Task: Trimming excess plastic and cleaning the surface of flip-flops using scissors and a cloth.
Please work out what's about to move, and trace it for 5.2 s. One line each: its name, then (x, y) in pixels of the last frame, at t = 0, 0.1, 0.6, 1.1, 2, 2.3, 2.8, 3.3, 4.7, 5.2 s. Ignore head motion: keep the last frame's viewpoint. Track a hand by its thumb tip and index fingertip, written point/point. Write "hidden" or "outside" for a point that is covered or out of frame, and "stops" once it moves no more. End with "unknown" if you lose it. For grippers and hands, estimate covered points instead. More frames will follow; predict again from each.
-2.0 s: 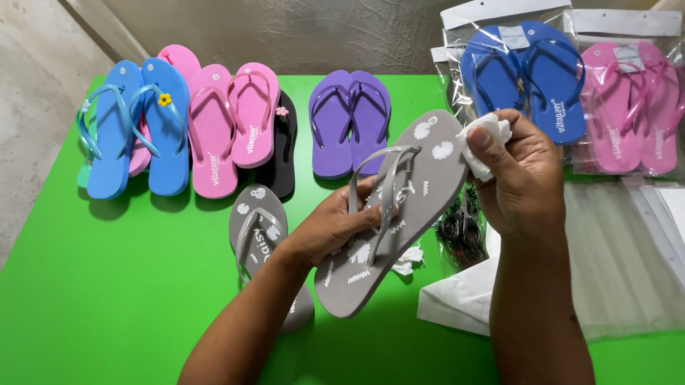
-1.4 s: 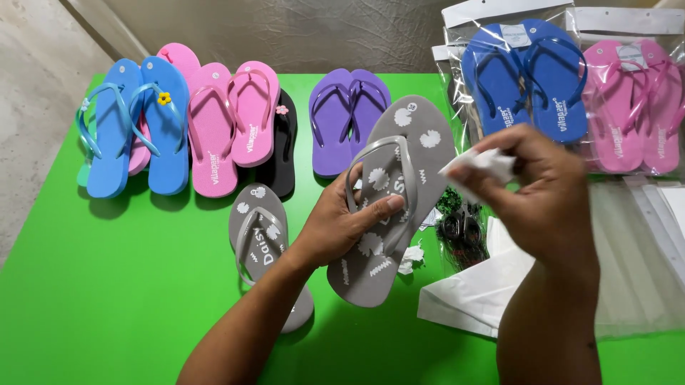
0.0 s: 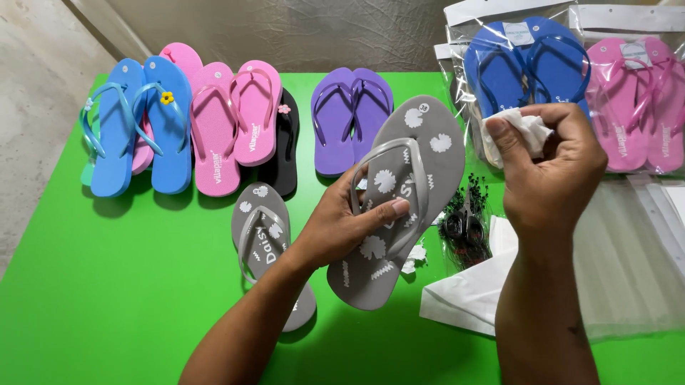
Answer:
gray Daisy flip-flop: (398, 201) (394, 198) (376, 190) (355, 169) (311, 155) (302, 154) (299, 154) (348, 169) (385, 179) (387, 178)
crumpled white wiping cloth: (518, 133) (512, 130) (446, 146) (422, 172) (359, 221) (375, 270) (365, 238) (425, 168) (407, 185) (430, 163)
left hand: (404, 206)/(401, 167) (401, 202)/(396, 164) (378, 187)/(378, 158) (318, 146)/(363, 133) (293, 145)/(343, 134) (279, 142)/(329, 126) (280, 144)/(329, 129) (328, 157)/(380, 158) (374, 179)/(336, 131) (339, 158)/(411, 167)
right hand: (491, 117)/(519, 124) (486, 125)/(514, 118) (443, 139)/(442, 123) (430, 174)/(416, 155) (368, 227)/(351, 213) (381, 276)/(362, 277) (373, 246)/(354, 236) (414, 174)/(426, 163) (397, 189)/(402, 179) (420, 158)/(434, 153)

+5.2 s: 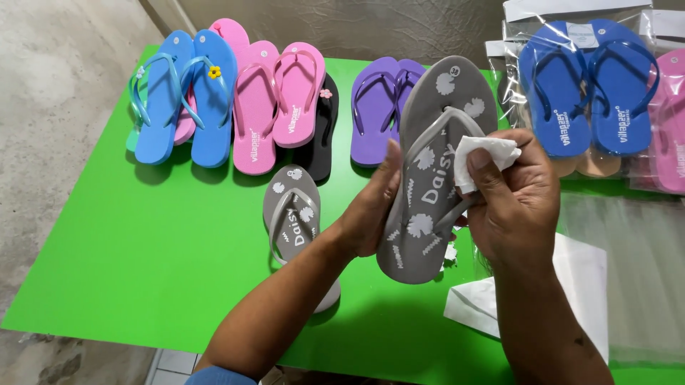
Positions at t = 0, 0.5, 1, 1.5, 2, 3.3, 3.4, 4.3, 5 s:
gray Daisy flip-flop: (436, 171) (419, 171) (432, 188) (438, 194) (434, 199) (440, 192) (448, 201) (424, 180) (428, 184)
crumpled white wiping cloth: (485, 159) (525, 141) (474, 158) (527, 136) (447, 171) (532, 133) (526, 132) (434, 186) (457, 175)
left hand: (391, 144)/(459, 163) (442, 183)/(442, 182) (454, 211)/(447, 195) (456, 220)/(452, 201) (453, 223)/(446, 206) (459, 219)/(454, 199) (461, 227)/(456, 206) (449, 209)/(437, 190) (453, 192)/(444, 172)
right hand: (476, 153)/(490, 150) (514, 134)/(535, 133) (462, 151)/(472, 149) (513, 128)/(529, 124) (454, 175)/(441, 160) (517, 125)/(535, 124) (507, 129)/(520, 124) (429, 186)/(425, 179) (455, 176)/(448, 164)

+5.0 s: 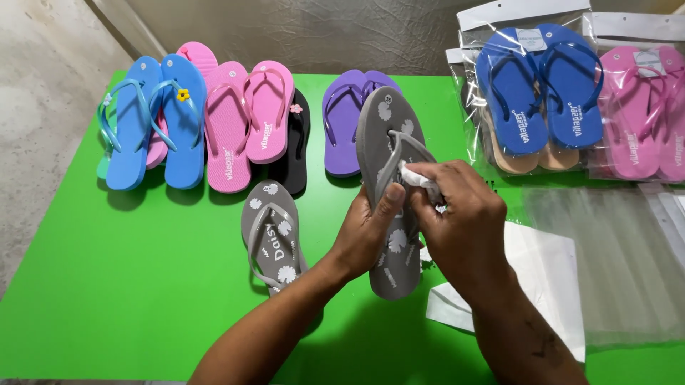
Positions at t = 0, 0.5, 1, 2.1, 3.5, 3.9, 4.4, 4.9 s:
gray Daisy flip-flop: (394, 190) (379, 183) (377, 178) (333, 163) (361, 173) (393, 196) (408, 212) (400, 205)
crumpled white wiping cloth: (418, 180) (408, 198) (391, 207) (398, 224) (418, 188) (437, 167) (489, 152) (495, 150)
left hand: (416, 196)/(410, 177) (353, 164)/(408, 184) (347, 160)/(404, 169) (334, 143)/(363, 158) (365, 186)/(360, 187) (393, 215)/(402, 205) (403, 238)/(418, 223) (400, 223)/(412, 211)
right hand: (417, 181)/(409, 170) (405, 208)/(394, 186) (392, 215)/(378, 197) (397, 230)/(385, 216) (401, 197)/(400, 183) (422, 163)/(426, 156) (467, 144)/(479, 140) (473, 140)/(489, 140)

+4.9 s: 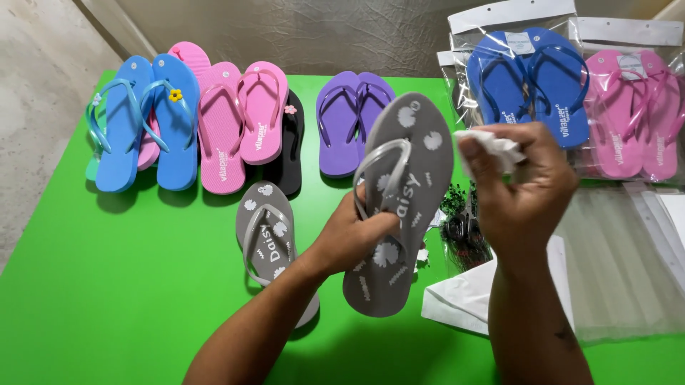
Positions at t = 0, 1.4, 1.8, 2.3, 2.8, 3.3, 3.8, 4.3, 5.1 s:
gray Daisy flip-flop: (397, 203) (324, 166) (347, 169) (373, 148) (362, 124) stops
gray Daisy flip-flop: (272, 252) (272, 252) (272, 252) (272, 252) (272, 252) (282, 256) (316, 225) (444, 181) (378, 163)
crumpled white wiping cloth: (490, 149) (519, 142) (557, 152) (578, 159) (586, 161) (614, 169) (552, 182) (481, 178) (469, 149)
left hand: (396, 222)/(408, 209) (349, 152)/(348, 141) (341, 168)/(326, 162) (367, 147)/(333, 120) (366, 161)/(329, 135) (294, 241)/(266, 240) (307, 229)/(290, 201) (430, 210)/(412, 157) (382, 148)/(382, 150)
right hand: (469, 139)/(484, 139) (488, 127)/(516, 132) (522, 138)/(545, 140) (545, 149)/(560, 146) (554, 151)/(566, 147) (578, 155)/(606, 146) (529, 181)/(532, 183) (463, 181)/(467, 186) (454, 148)/(463, 147)

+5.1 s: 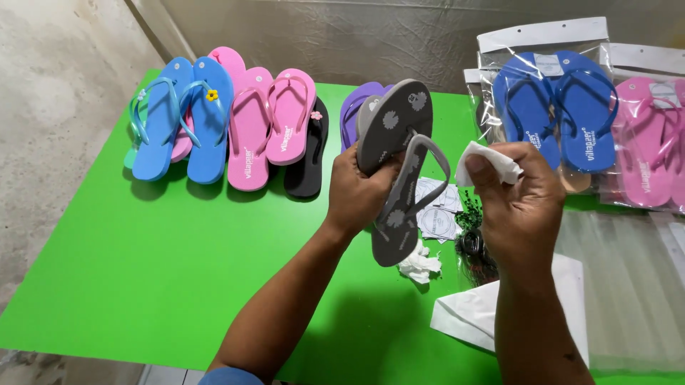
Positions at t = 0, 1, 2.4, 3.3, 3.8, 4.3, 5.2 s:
gray Daisy flip-flop: (398, 171) (370, 166) (404, 177) (385, 183) (431, 183) (413, 182) (379, 181)
crumpled white wiping cloth: (488, 164) (394, 212) (436, 177) (452, 180) (493, 165) (501, 160) (442, 179)
left hand: (402, 158)/(403, 160) (373, 144)/(371, 135) (410, 158)/(420, 141) (384, 128)/(389, 155) (423, 187)/(440, 168) (406, 153)/(431, 156) (340, 114)/(403, 129)
right hand: (473, 162)/(482, 162) (393, 210)/(382, 192) (431, 173)/(427, 164) (448, 181)/(447, 172) (481, 154)/(483, 159) (495, 154)/(511, 153) (443, 176)/(436, 160)

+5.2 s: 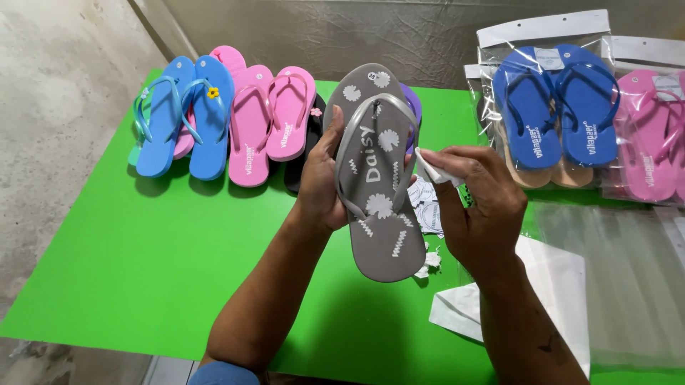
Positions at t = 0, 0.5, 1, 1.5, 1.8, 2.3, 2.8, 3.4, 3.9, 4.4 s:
gray Daisy flip-flop: (376, 173) (361, 155) (369, 169) (388, 192) (394, 198) (392, 199) (376, 188) (412, 211) (410, 230) (409, 223)
crumpled white wiping cloth: (437, 170) (417, 194) (425, 189) (442, 175) (502, 148) (458, 174) (432, 191) (478, 157) (471, 167) (480, 162)
left hand: (337, 107)/(400, 123) (341, 114)/(373, 137) (365, 123)/(383, 119) (399, 136)/(403, 126) (400, 136)/(422, 138) (389, 126)/(431, 166) (352, 111)/(400, 135) (424, 194)/(432, 177) (429, 218)/(442, 207) (426, 210)/(440, 198)
right hand: (438, 167)/(431, 152) (393, 196)/(405, 189) (402, 186)/(416, 182) (426, 163)/(441, 163) (480, 140)/(496, 141) (461, 180)/(442, 165) (427, 205)/(411, 190) (456, 160)/(472, 152) (452, 166)/(461, 159) (455, 161)/(473, 154)

